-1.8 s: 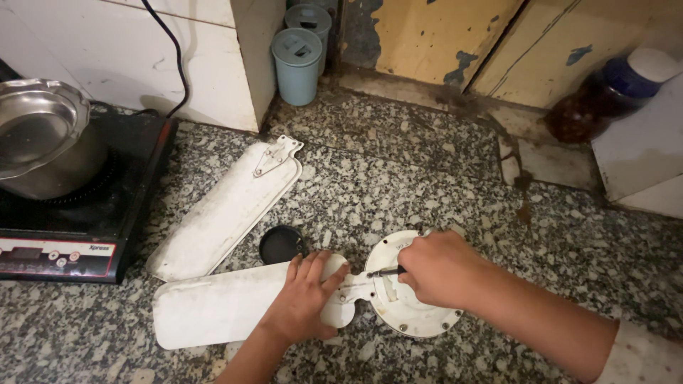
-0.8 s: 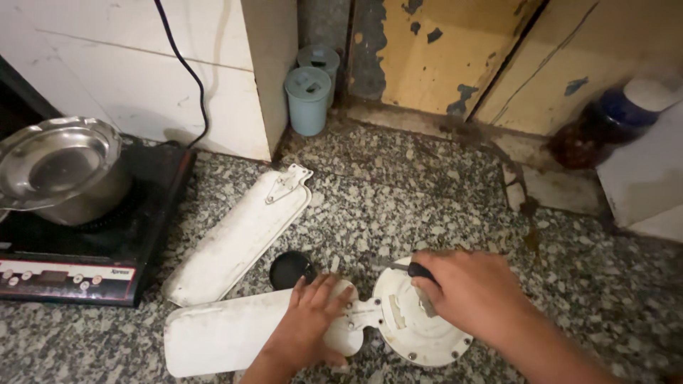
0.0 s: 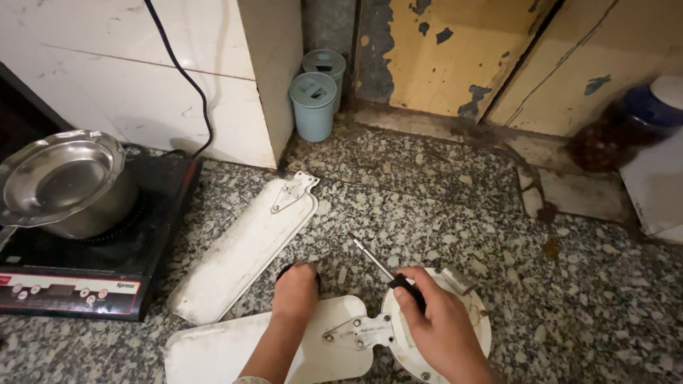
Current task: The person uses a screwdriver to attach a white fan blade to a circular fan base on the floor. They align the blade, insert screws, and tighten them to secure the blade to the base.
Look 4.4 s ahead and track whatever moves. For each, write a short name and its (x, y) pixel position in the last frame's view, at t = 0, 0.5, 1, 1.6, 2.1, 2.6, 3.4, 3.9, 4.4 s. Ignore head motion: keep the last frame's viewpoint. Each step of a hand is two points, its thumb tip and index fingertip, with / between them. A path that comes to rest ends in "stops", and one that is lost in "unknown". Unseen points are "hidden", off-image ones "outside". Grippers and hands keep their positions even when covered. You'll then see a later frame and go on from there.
black-handled screwdriver: (392, 277) (391, 278) (394, 276) (374, 263) (394, 259) (393, 265) (404, 277) (414, 275) (419, 286)
small metal screw: hidden hidden hidden hidden hidden hidden (377, 292) (390, 295) (395, 306)
left hand: (307, 279)/(311, 281) (313, 287)/(309, 283) (311, 278)/(312, 276) (357, 289)/(353, 289) (309, 289)/(311, 283) (313, 292)/(310, 286) (374, 295)/(377, 291) (385, 299)/(390, 294) (394, 314)/(396, 309)
right hand: (396, 292)/(401, 277) (398, 295)/(402, 281) (382, 294)/(379, 295) (360, 284)/(360, 283) (378, 282)/(377, 278) (378, 292)/(378, 290) (388, 301)/(389, 297) (395, 300)/(395, 298) (402, 309)/(402, 308)

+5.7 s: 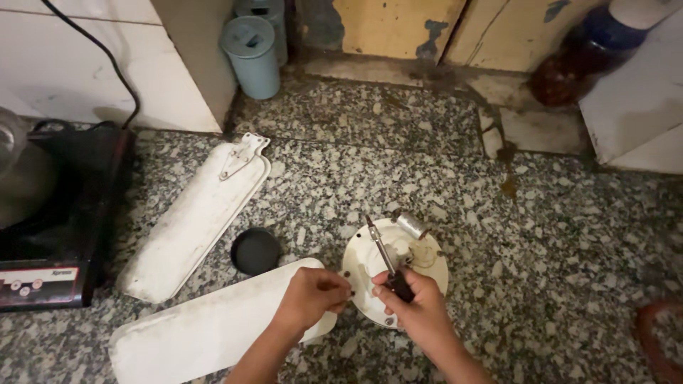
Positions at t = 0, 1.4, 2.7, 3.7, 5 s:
black-handled screwdriver: (388, 265) (387, 265) (372, 291) (345, 288) (341, 296)
white fan blade: (229, 326) (233, 293) (222, 288) (216, 291) (213, 298)
right hand: (377, 291)/(377, 283) (376, 293)/(376, 284) (411, 315)/(377, 287) (364, 286)/(366, 288) (376, 303)/(349, 293)

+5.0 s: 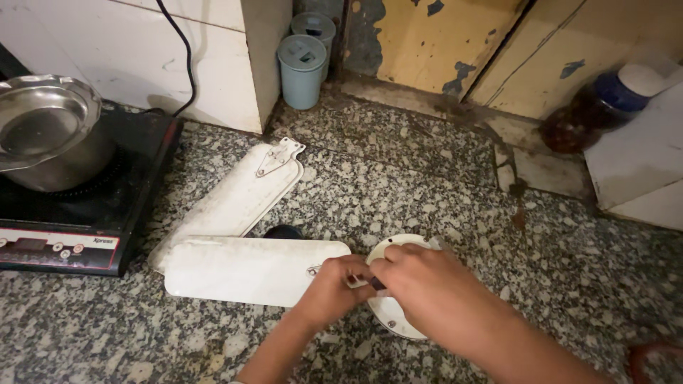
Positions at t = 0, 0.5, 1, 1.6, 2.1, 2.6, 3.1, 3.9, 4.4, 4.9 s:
black-handled screwdriver: (378, 283) (384, 284) (389, 286) (394, 284) (374, 288) (377, 287) (379, 287) (388, 286) (391, 289) (393, 290)
white fan blade: (260, 272) (259, 277) (259, 280) (257, 283) stops
left hand: (376, 294)/(375, 276) (320, 322)/(334, 243) stops
right hand: (410, 292)/(385, 280) (379, 293)/(400, 280) (400, 309)/(424, 292) (428, 293)/(407, 266) (388, 293)/(399, 274) (401, 287)/(400, 287) (395, 292)/(400, 284) (420, 296)/(397, 272) (424, 296)/(395, 269) (407, 316)/(404, 278)

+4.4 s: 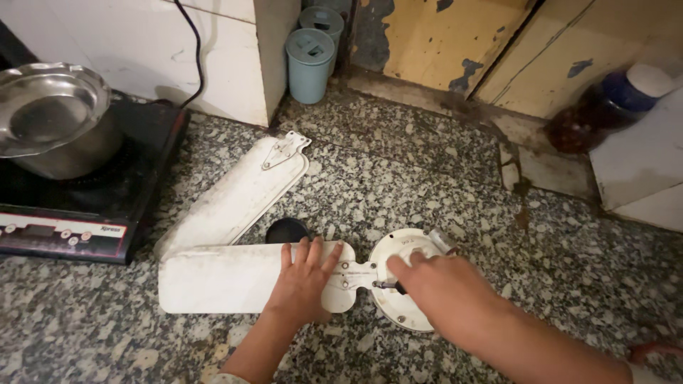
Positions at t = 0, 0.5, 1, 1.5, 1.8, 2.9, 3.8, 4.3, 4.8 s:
black-handled screwdriver: (396, 286) (398, 286) (395, 285) (391, 281) (387, 281) (393, 284) (380, 282) (387, 282) (393, 285)
right hand: (429, 293)/(400, 265) (411, 313)/(409, 274) (397, 302)/(405, 268) (389, 298)/(404, 270) (431, 289)/(409, 275) (398, 306)/(398, 268) (425, 295)/(408, 287) (397, 279)/(414, 267) (436, 287)/(421, 277)

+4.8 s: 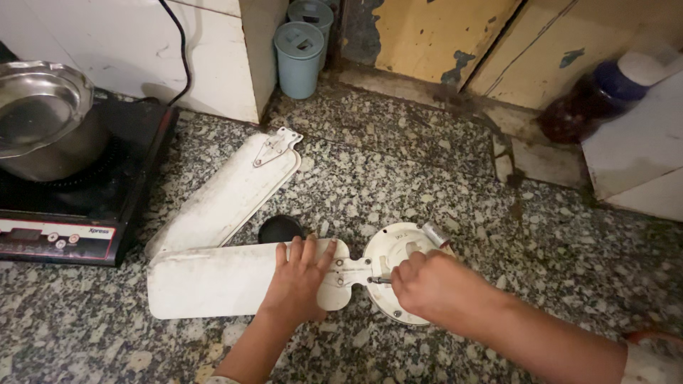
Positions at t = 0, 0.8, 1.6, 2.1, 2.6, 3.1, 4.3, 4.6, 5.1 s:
black-handled screwdriver: (387, 281) (407, 284) (399, 279) (394, 279) (397, 282) (396, 284) (401, 285) (397, 284) (387, 278)
right hand: (431, 281)/(416, 272) (451, 303)/(422, 284) (439, 301)/(412, 281) (430, 299)/(412, 284) (436, 307)/(408, 282) (436, 308)/(407, 284) (410, 303)/(418, 296) (431, 298)/(414, 284) (433, 283)/(421, 272)

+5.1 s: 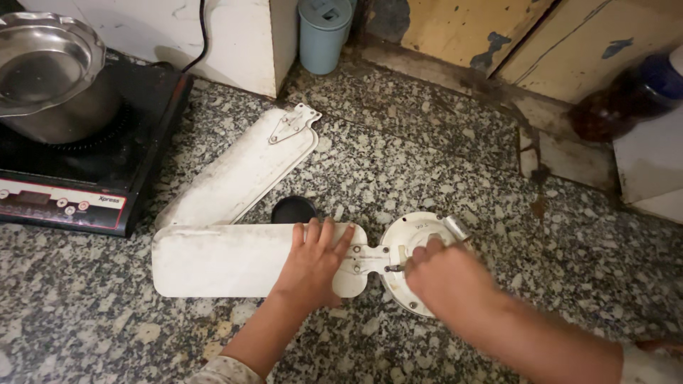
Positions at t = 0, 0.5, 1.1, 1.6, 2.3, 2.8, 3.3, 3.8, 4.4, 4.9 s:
black-handled screwdriver: (401, 268) (403, 270) (406, 272) (424, 262) (464, 250) (441, 261) (441, 279) (478, 283) (446, 267) (469, 269)
white fan blade: (263, 260) (263, 262) (265, 263) (264, 260) (261, 237) (286, 185) (336, 143) (428, 136) (457, 152) (503, 175)
round white fan base: (426, 263) (426, 263) (426, 263) (426, 263) (417, 252) (413, 255) (414, 257) (421, 260) (408, 255) (413, 247)
small metal screw: (386, 268) (388, 269) (390, 270) (395, 251) (395, 251) (395, 251) (395, 251) hidden hidden hidden
left hand: (336, 306)/(349, 224) (336, 305)/(348, 225) (338, 305)/(350, 226) (338, 301)/(348, 221) (330, 285)/(346, 209) (322, 252)/(365, 189) (362, 190)/(400, 179) (395, 229)/(406, 195) (378, 262)/(371, 244) (377, 245)/(370, 236)
right hand: (450, 276)/(437, 264) (445, 287)/(423, 277) (429, 296)/(411, 276) (430, 273)/(426, 262) (457, 262)/(471, 250) (436, 269)/(446, 252) (433, 289)/(444, 271) (468, 288)/(476, 275) (437, 279)/(451, 262) (459, 282)/(464, 266)

